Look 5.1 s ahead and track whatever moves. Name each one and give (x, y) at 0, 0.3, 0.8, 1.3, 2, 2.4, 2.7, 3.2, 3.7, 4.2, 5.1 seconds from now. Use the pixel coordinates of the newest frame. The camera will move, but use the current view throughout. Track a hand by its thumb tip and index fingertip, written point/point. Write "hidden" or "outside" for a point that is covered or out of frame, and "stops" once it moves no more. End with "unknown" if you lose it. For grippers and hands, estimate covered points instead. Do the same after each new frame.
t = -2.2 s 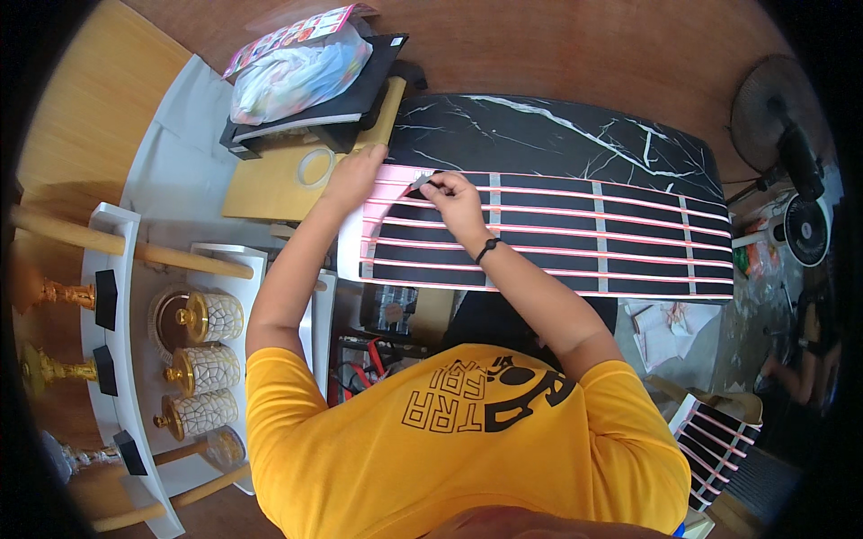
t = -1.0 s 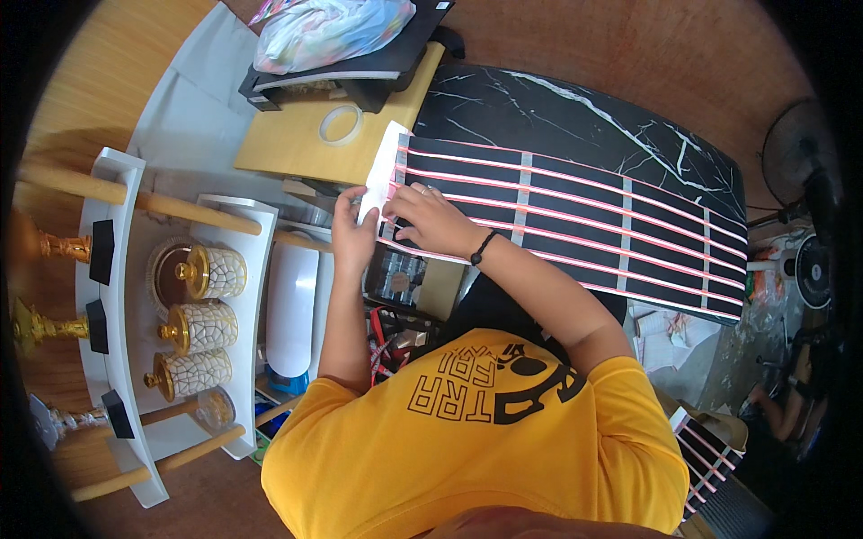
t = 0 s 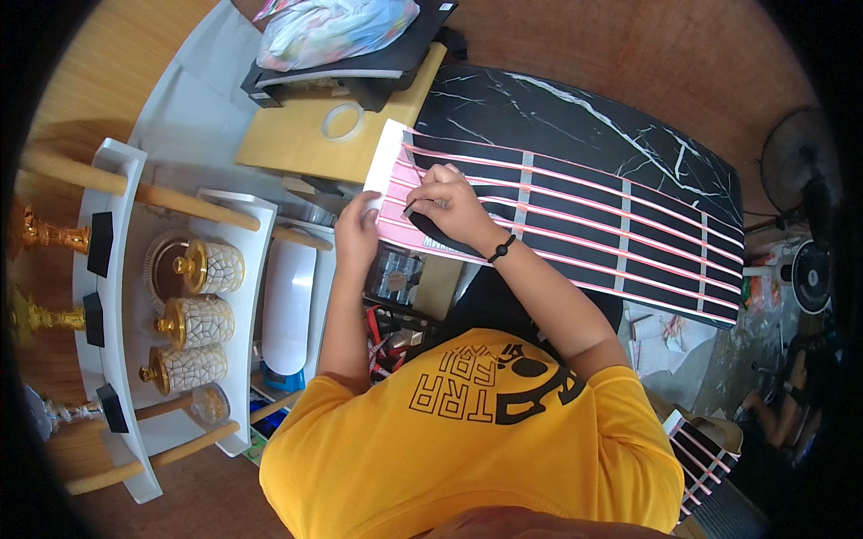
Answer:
pink printed transfer paper sheet: (564, 220) (566, 220) (565, 221) (565, 222) (576, 236) stops
strip of tape: (410, 159) (407, 164) (400, 183) (401, 184) (413, 212) (412, 214) (411, 214) (407, 236) (404, 244) (405, 239) (409, 213)
black and red lanyard strap: (577, 171) (577, 171) (577, 171) (577, 171) (589, 186) (589, 185) (591, 184) (592, 185) (591, 187) (592, 186) (591, 176)
black and red lanyard strap: (576, 189) (576, 189) (576, 189) (576, 189) (576, 189) (576, 189) (576, 189) (576, 189) (576, 189) (576, 189) (595, 202)
black and red lanyard strap: (572, 229) (575, 231) (589, 241) stops
black and red lanyard strap: (569, 251) (572, 252) (596, 265) stops
black and red lanyard strap: (574, 275) (575, 275) (571, 274) (572, 274) (609, 288) stops
left hand: (375, 211)/(377, 194) (381, 206)/(370, 180) (384, 223)/(375, 199) (385, 238)/(388, 222) (399, 189)/(386, 178) (408, 160)/(410, 148) (422, 172)/(414, 159) (435, 176)/(419, 190) (433, 184)/(419, 196) (416, 183)/(411, 177) (393, 207)/(391, 200)
right hand: (412, 212)/(408, 205) (405, 212)/(399, 202) (413, 249)/(409, 219) (417, 244)/(405, 232) (439, 178)/(441, 160) (433, 170)/(437, 164) (434, 164)/(439, 156) (438, 163)/(444, 159) (438, 167)/(441, 163) (434, 161)/(437, 153) (430, 194)/(435, 189)

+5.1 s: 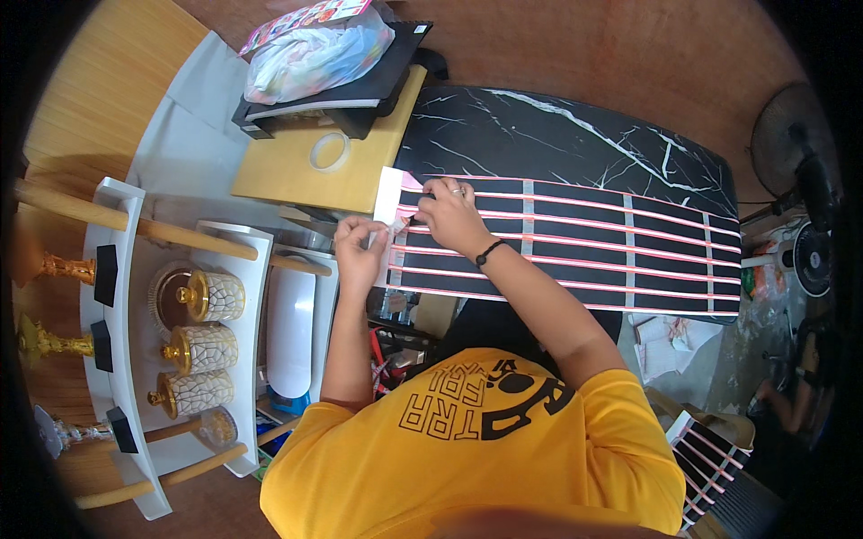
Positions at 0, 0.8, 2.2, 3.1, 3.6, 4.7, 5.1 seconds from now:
pink printed transfer paper sheet: (566, 244) (563, 237) (560, 229) stops
strip of tape: (399, 236) (391, 242) (366, 278) (345, 322) hidden hidden hidden
black and red lanyard strap: (577, 232) (574, 226) (561, 218) stops
black and red lanyard strap: (577, 253) (573, 248) (572, 237) (573, 244) (572, 235) (551, 247) (546, 250)
black and red lanyard strap: (580, 275) (580, 275) (568, 261) (550, 256) stops
black and red lanyard strap: (593, 296) (593, 296) (565, 283) (548, 277) stops
left hand: (383, 232)/(381, 225) (366, 259)/(366, 256) (329, 311)/(328, 305) (340, 318)/(339, 322) (354, 432)/(353, 439) (392, 474)/(390, 480) (385, 476)/(379, 481)
right hand: (419, 216)/(423, 211) (418, 221)/(420, 219) (406, 238)/(410, 238) (410, 231)/(414, 229) (425, 213)/(426, 209) (434, 206)/(432, 198) (437, 205)/(437, 196)

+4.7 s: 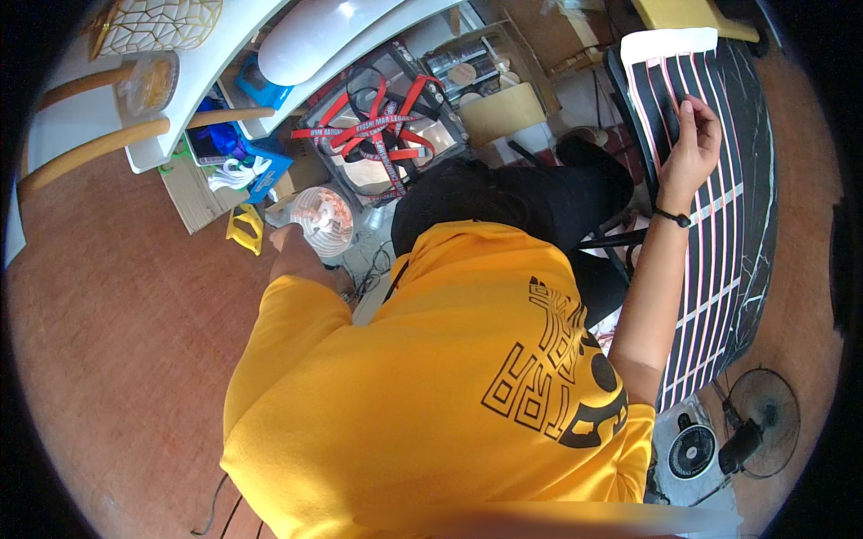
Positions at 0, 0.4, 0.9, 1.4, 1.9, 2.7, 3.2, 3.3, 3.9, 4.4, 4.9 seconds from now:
pink printed transfer paper sheet: (701, 222) (701, 222) (701, 222) (701, 222) (701, 222) (701, 222) (701, 222) (701, 222) (701, 222) (703, 238) (704, 245)
strip of tape: (715, 206) (715, 206) (715, 206) (715, 206) (705, 209) (707, 212) (713, 210) (715, 209) (708, 205) (716, 205) (675, 197)
black and red lanyard strap: (739, 236) (739, 236) (737, 205) (733, 201) (738, 256) (745, 271) (746, 274) (746, 276) (745, 275) (746, 278) (744, 259)
black and red lanyard strap: (705, 256) (707, 257) (718, 243) stops
left hand: (299, 228)/(292, 232) (292, 226)/(280, 227) (478, 35)/(471, 18) (727, 169)/(740, 173) (728, 182)/(736, 185) (736, 186)/(743, 184) (743, 182)/(745, 184) (743, 185)/(747, 187) (742, 183)/(751, 190) (754, 186)/(759, 194) (740, 173)/(743, 178)
right hand: (687, 103)/(689, 96) (688, 105)/(692, 100) (734, 193)/(742, 194) (717, 190)/(729, 193) (717, 188)/(731, 197) (725, 194)/(730, 202) (710, 187)/(761, 203) (711, 188)/(764, 204) (712, 188)/(767, 205) (714, 185)/(768, 207) (695, 179)/(720, 178)

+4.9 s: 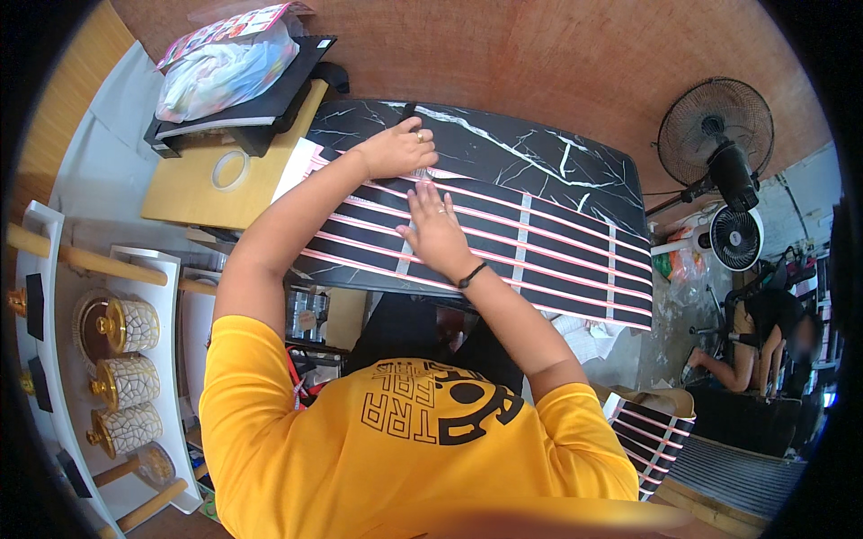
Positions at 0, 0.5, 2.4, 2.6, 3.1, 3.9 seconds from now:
strip of tape: (407, 252) (404, 278) (363, 251) (356, 238) (340, 264) (325, 298)
black and red lanyard strap: (485, 189) (472, 152) (439, 181) stops
black and red lanyard strap: (485, 206) (485, 206) (454, 205) (449, 200) stops
black and red lanyard strap: (485, 226) (485, 226) (461, 227) (460, 223) (448, 218) (448, 218)
black and red lanyard strap: (488, 248) (488, 248) (488, 248) (488, 248) (387, 237) (445, 236)
left hand: (419, 163)/(426, 160) (421, 117)/(430, 113) (336, 273)/(336, 270) (318, 261)/(315, 260) (296, 299)/(293, 296) (285, 347)/(286, 344)
right hand: (403, 223)/(414, 192) (394, 251)/(399, 214) (386, 205)/(390, 204) (383, 204)/(385, 203) (377, 205)/(378, 206) (447, 205)/(444, 198)

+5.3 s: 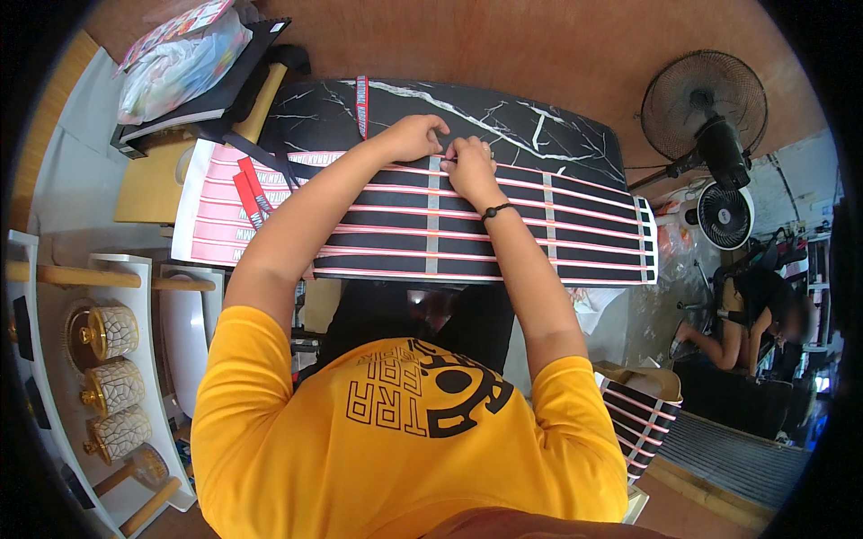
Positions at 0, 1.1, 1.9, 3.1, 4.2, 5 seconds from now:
strip of tape: (433, 216) (433, 217) (433, 222) (430, 216) (428, 224) (416, 222)
black and red lanyard strap: (418, 162) (427, 158) (430, 158) (431, 158) (442, 156) (455, 157)
black and red lanyard strap: (411, 181) (411, 181) (411, 181) (411, 181) (431, 178) (445, 178)
black and red lanyard strap: (409, 199) (409, 199) (409, 199) (409, 199) (409, 199) (427, 204)
left hand: (439, 149)/(443, 133) (422, 171)/(424, 150) (445, 177)/(423, 170) (440, 181)/(429, 175) (414, 220)/(413, 214) (396, 235)/(394, 228)
right hand: (444, 165)/(452, 158) (449, 162)/(455, 157) (446, 170)/(453, 161) (448, 155)/(445, 151) (443, 170)/(447, 167) (441, 199)/(445, 193)

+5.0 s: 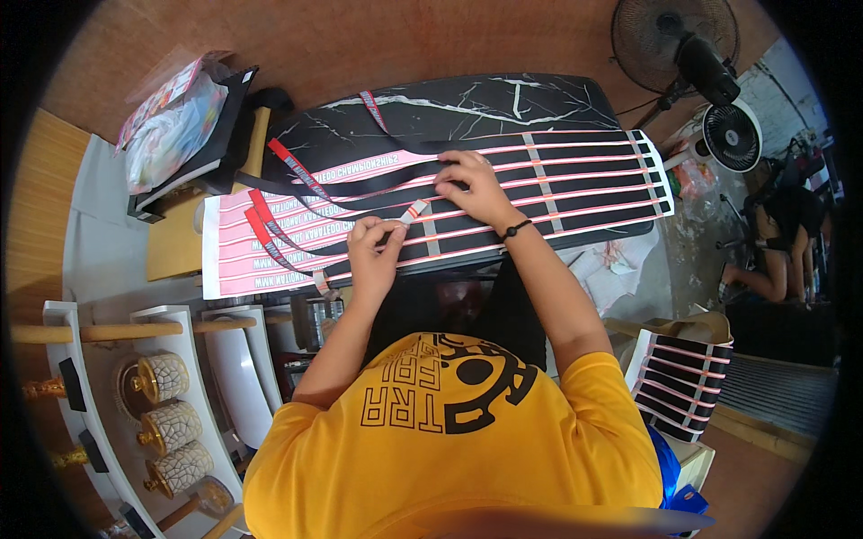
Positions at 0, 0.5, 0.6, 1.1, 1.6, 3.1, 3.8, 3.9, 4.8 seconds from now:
strip of tape: (421, 216) (416, 242) (410, 238) (417, 274) (413, 279) (409, 268) (391, 282) stops
black and red lanyard strap: (425, 147) (425, 147) (425, 147) (425, 147) (425, 147) (425, 147) (425, 147) (425, 147) (443, 121)
black and red lanyard strap: (445, 206) (445, 206) (445, 206) (416, 211) (474, 188) stops
black and red lanyard strap: (450, 225) (450, 225) (450, 225) (450, 225) (420, 236) (464, 213) stops
left hand: (402, 232)/(400, 226) (401, 281)/(399, 276) (391, 268)/(392, 266) (401, 323)/(403, 318) (395, 319)/(394, 316) (388, 281)/(382, 274) (478, 175)/(466, 140) (477, 176)/(466, 141) (495, 136)/(485, 131)
right hand: (438, 189)/(441, 182) (439, 185)/(442, 178) (441, 196)/(443, 192) (440, 200)/(441, 197) (440, 233)/(447, 230) (508, 147)/(509, 138) (497, 147)/(501, 138) (495, 147)/(499, 138) (495, 146)/(504, 145)

